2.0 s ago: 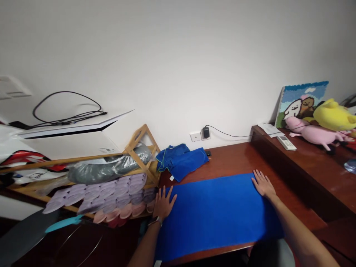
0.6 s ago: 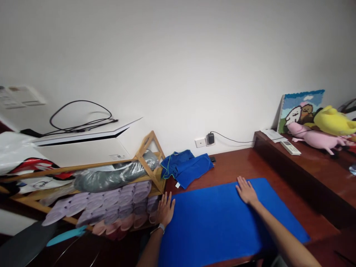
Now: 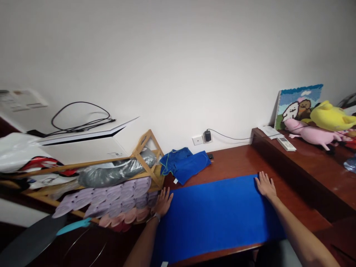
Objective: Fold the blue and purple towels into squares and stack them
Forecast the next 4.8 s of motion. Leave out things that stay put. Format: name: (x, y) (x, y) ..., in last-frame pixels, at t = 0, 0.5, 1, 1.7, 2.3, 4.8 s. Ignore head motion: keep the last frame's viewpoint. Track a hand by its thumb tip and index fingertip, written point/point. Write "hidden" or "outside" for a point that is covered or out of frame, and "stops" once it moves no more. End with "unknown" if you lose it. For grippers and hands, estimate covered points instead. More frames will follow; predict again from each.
left hand: (171, 194)/(168, 187) (174, 224)/(176, 211) (176, 223)/(177, 209) (173, 211)/(175, 201) (176, 201)/(175, 192) (288, 234)/(290, 232)
right hand: (256, 179)/(260, 173) (178, 227)/(178, 211) (248, 200)/(249, 190) (248, 194)/(250, 184) (190, 201)/(190, 191) (262, 173)/(261, 175)

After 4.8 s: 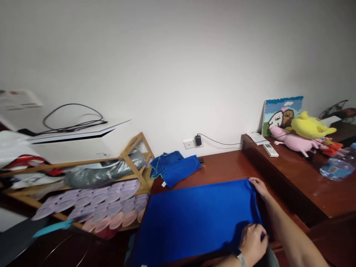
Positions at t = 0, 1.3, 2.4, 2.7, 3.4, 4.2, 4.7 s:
blue towel: (199, 219) (160, 240) (113, 260) outside outside (192, 223) (197, 219)
left hand: (268, 239)/(270, 237) outside (96, 259)/(98, 253) unknown

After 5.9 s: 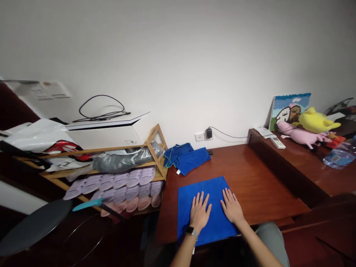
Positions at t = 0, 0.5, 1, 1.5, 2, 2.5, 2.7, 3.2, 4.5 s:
left hand: (209, 205)/(209, 195) (200, 200)/(197, 191) (212, 187)/(213, 180) (189, 185)/(187, 177) (204, 186)/(202, 178) (190, 186)/(188, 179) (190, 187)/(188, 179) (190, 186)/(188, 179) (207, 211)/(206, 198)
right hand: (221, 200)/(222, 190) (222, 197)/(225, 188) (216, 184)/(216, 177) (219, 183)/(221, 175) (219, 183)/(221, 175) (216, 182)/(218, 175) (201, 186)/(202, 178) (223, 180)/(224, 173) (214, 196)/(213, 187)

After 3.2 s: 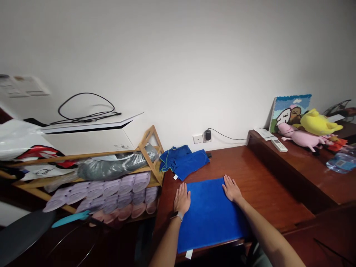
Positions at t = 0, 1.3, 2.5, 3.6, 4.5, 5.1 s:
left hand: (188, 191)/(186, 183) (208, 218)/(207, 204) (196, 227)/(195, 212) (189, 210)/(187, 198) (189, 198)/(188, 189) (198, 191)/(197, 180)
right hand: (223, 184)/(224, 176) (215, 203)/(213, 192) (224, 218)/(225, 205) (227, 201)/(228, 190) (221, 191)/(222, 182) (210, 185)/(210, 176)

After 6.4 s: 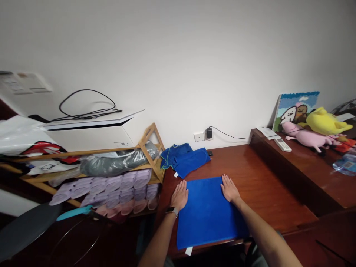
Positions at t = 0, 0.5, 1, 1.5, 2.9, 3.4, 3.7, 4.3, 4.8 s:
blue towel: (209, 209) (209, 209) (209, 209) (209, 209) (209, 209) (209, 209) (209, 209) (209, 209) (239, 202)
left hand: (189, 189)/(188, 181) (218, 177)/(218, 172) (170, 184)/(173, 177) (221, 179)/(220, 174) (171, 216)/(174, 205) unknown
right hand: (221, 184)/(223, 176) (221, 185)/(222, 177) (221, 184)/(222, 177) (221, 186)/(221, 177) (221, 184)/(222, 176) (218, 210)/(220, 197) (219, 208)/(220, 196) (222, 208)/(222, 196) (242, 201)/(241, 191)

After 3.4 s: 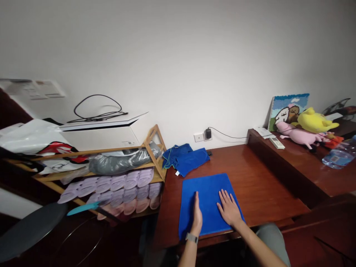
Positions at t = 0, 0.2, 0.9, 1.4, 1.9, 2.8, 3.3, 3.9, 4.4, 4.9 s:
blue towel: (209, 202) (209, 202) (209, 202) (236, 196) (241, 185) (241, 157) stops
blue towel: (192, 161) (192, 161) (192, 161) (192, 161) (192, 161) (192, 161) (192, 161) (192, 161) (192, 168) (204, 200)
right hand: (217, 203)/(219, 192) (218, 202)/(219, 191) (221, 202)/(221, 191) (240, 196)/(239, 186) (232, 196)/(233, 186) (234, 164)/(236, 159) (234, 162)/(236, 157) (198, 176)/(197, 174) (186, 185)/(184, 185) (194, 229)/(192, 231)

